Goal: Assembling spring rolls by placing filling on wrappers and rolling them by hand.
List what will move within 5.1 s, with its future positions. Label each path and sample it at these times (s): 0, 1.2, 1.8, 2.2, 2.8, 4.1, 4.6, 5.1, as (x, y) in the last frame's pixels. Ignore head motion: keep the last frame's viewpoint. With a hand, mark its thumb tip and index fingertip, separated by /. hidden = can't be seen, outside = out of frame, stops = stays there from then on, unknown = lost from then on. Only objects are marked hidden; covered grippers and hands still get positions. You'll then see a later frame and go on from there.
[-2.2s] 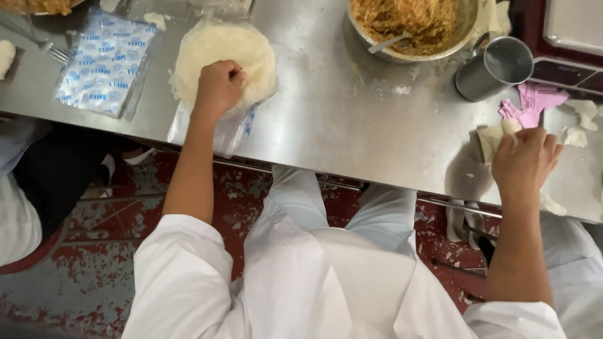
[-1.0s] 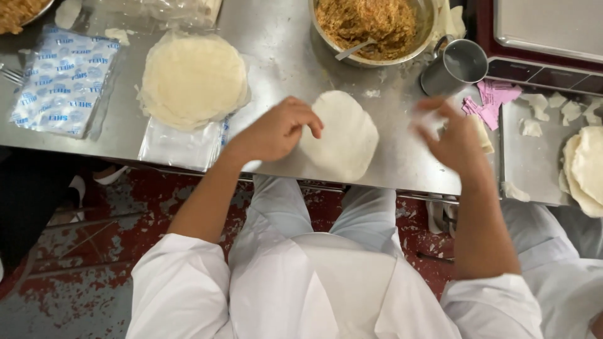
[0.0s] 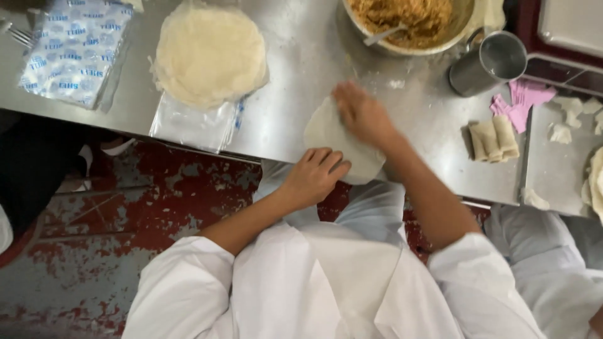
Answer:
spring roll wrapper: (341, 143) (341, 143) (341, 143) (362, 129) (357, 135) (363, 121) (363, 121) (355, 108)
metal fork: (384, 35) (396, 10) (409, 142) (408, 103) (406, 44) stops
left hand: (338, 169)/(346, 166) (327, 166)/(342, 166) (344, 172)/(333, 178) (351, 131)/(345, 124) (335, 152)/(340, 150) (346, 140)/(354, 140) (341, 138)/(346, 132) (342, 144)/(348, 140)
right hand: (339, 106)/(337, 91) (416, 11)/(402, 8) (438, 125)/(431, 134) (409, 71)/(421, 74) (359, 161)/(360, 153) (351, 147)/(351, 141) (359, 151)/(356, 148) (345, 129)/(334, 113)

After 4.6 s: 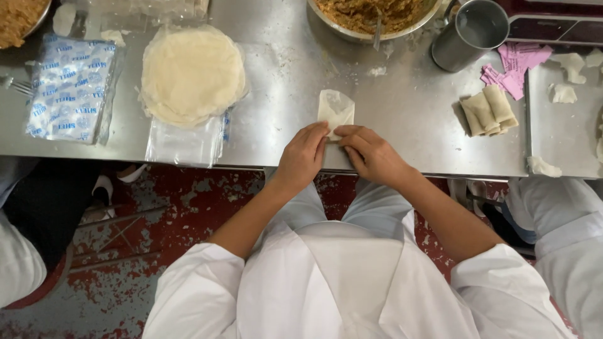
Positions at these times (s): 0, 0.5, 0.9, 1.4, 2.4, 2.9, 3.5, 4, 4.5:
spring roll wrapper: (336, 117) (328, 105) (332, 120) (334, 118) (331, 99) (334, 94) (344, 150) (344, 141) (449, 111)
left hand: (325, 136)/(329, 129) (327, 142)/(333, 137) (328, 144)/(330, 137) (325, 119)/(330, 122) (322, 98)/(323, 100) (326, 97)/(323, 98) (337, 151)/(334, 145) (354, 148)/(349, 135) (235, 97)/(225, 76)
right hand: (343, 146)/(340, 144) (326, 127)/(314, 112) (337, 140)/(343, 121) (344, 121)/(349, 120) (336, 99)/(347, 95) (337, 105)/(340, 91) (356, 144)/(359, 145) (339, 156)/(342, 132) (449, 118)/(459, 117)

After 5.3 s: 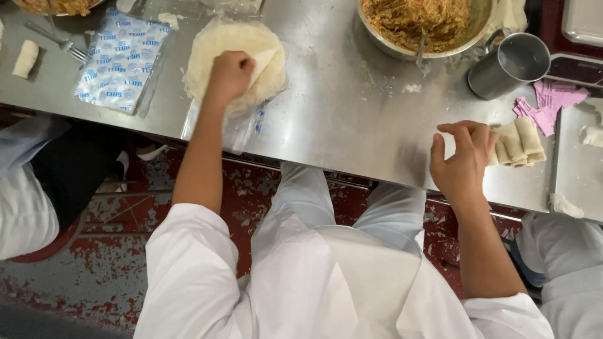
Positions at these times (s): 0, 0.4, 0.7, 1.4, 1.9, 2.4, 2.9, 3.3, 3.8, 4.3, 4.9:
spring roll wrapper: (253, 64) (257, 68) (249, 67) (262, 82) (385, 138) (375, 144) stops
metal fork: (420, 49) (420, 49) (420, 49) (420, 49) (420, 49) (420, 49) (420, 49) (470, 24) (426, 38) (422, 150) (433, 108)
left hand: (251, 66)/(251, 77) (250, 82)/(258, 78) (256, 71)/(243, 83) (243, 56)/(258, 62) (335, 84)/(348, 74) (365, 173)/(368, 167) (358, 164)/(367, 163) (358, 166)/(365, 165) (355, 169)/(364, 164) (365, 172)/(355, 178) (363, 171)/(361, 169)
right hand: (439, 136)/(439, 131) (412, 135)/(411, 128) (306, 126)/(304, 102) (321, 103)/(309, 90) (443, 118)/(442, 103) (413, 121)/(411, 106) (387, 95)/(388, 89) (498, 20)/(490, 22) (449, 35)/(432, 37) (452, 141)/(440, 147) (481, 128)/(458, 129)

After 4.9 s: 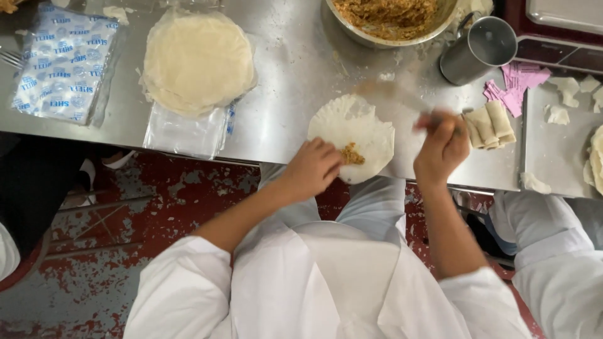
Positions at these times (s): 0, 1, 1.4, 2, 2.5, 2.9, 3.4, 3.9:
spring roll wrapper: (351, 137) (351, 129) (355, 127) (357, 118) (356, 125) (360, 119) (358, 110) (361, 99)
metal fork: (405, 102) (411, 38) stops
left hand: (340, 168)/(338, 166) (327, 131)/(319, 131) (321, 142)/(328, 137) (347, 141)/(357, 139) (349, 134)/(353, 134) (348, 134)/(348, 134) (351, 100)/(357, 98) (357, 88)/(357, 88)
right hand: (453, 118)/(431, 120) (378, 136)/(393, 146) (373, 155)/(377, 140) (350, 147)/(353, 138) (367, 138)/(372, 134) (361, 138)/(363, 134) (373, 104)/(385, 104) (367, 88)/(377, 96)

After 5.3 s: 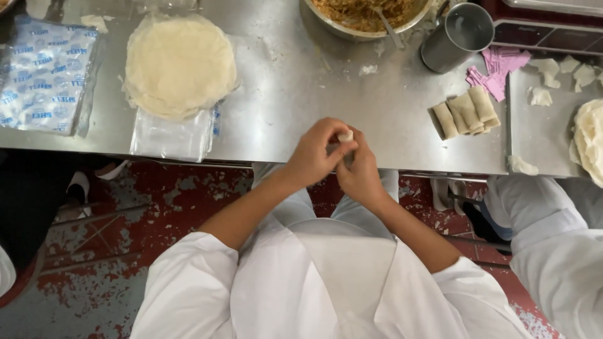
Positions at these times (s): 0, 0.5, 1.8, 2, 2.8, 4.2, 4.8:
spring roll wrapper: (346, 137) (451, 101) (453, 109) stops
torn spring roll wrapper: hidden (179, 63) (333, 146) (335, 138) (330, 132) stops
metal fork: (389, 28) (389, 28) (389, 28) (389, 28) (389, 28) (369, 9) (381, 137)
left hand: (354, 142)/(349, 130) (215, 89)/(199, 68) (301, 78)/(310, 66) (336, 163)/(337, 161) (329, 165)/(330, 150) (333, 169)/(340, 167) (327, 165)/(321, 170)
right hand: (334, 153)/(339, 126) (444, 108)/(459, 108) (406, 96)/(403, 89) (429, 60)/(452, 43) (344, 96)/(347, 83) (388, 0)/(376, 3) (406, 124)/(400, 132)

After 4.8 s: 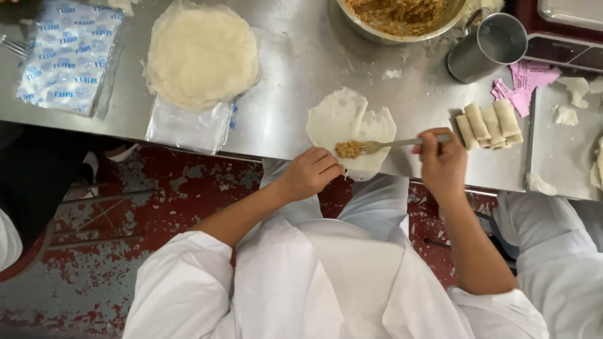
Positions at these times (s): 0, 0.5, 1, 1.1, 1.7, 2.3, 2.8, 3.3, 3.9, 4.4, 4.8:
torn spring roll wrapper: (351, 133) (351, 131) (347, 110) (350, 114) (351, 122) (351, 121) (351, 111) (351, 115) (350, 107) (353, 99) (353, 90)
metal fork: (400, 143) (394, 111) (428, 25) stops
left hand: (344, 167)/(337, 171) (343, 161)/(340, 164) (345, 125)/(342, 123) (343, 136)/(342, 135) (322, 124)/(319, 119) (319, 129)/(328, 126) (340, 136)/(351, 128) (346, 120)/(347, 121) (345, 106)/(345, 107) (344, 96)/(345, 98) (343, 85)/(341, 89)
right hand: (428, 132)/(420, 140) (434, 124)/(418, 122) (355, 130)/(355, 122) (350, 138)/(352, 134) (381, 134)/(386, 129) (374, 133)/(375, 128) (349, 140)/(347, 132) (361, 124)/(365, 123) (362, 105)/(362, 106) (351, 102)/(365, 97) (358, 92)/(360, 86)

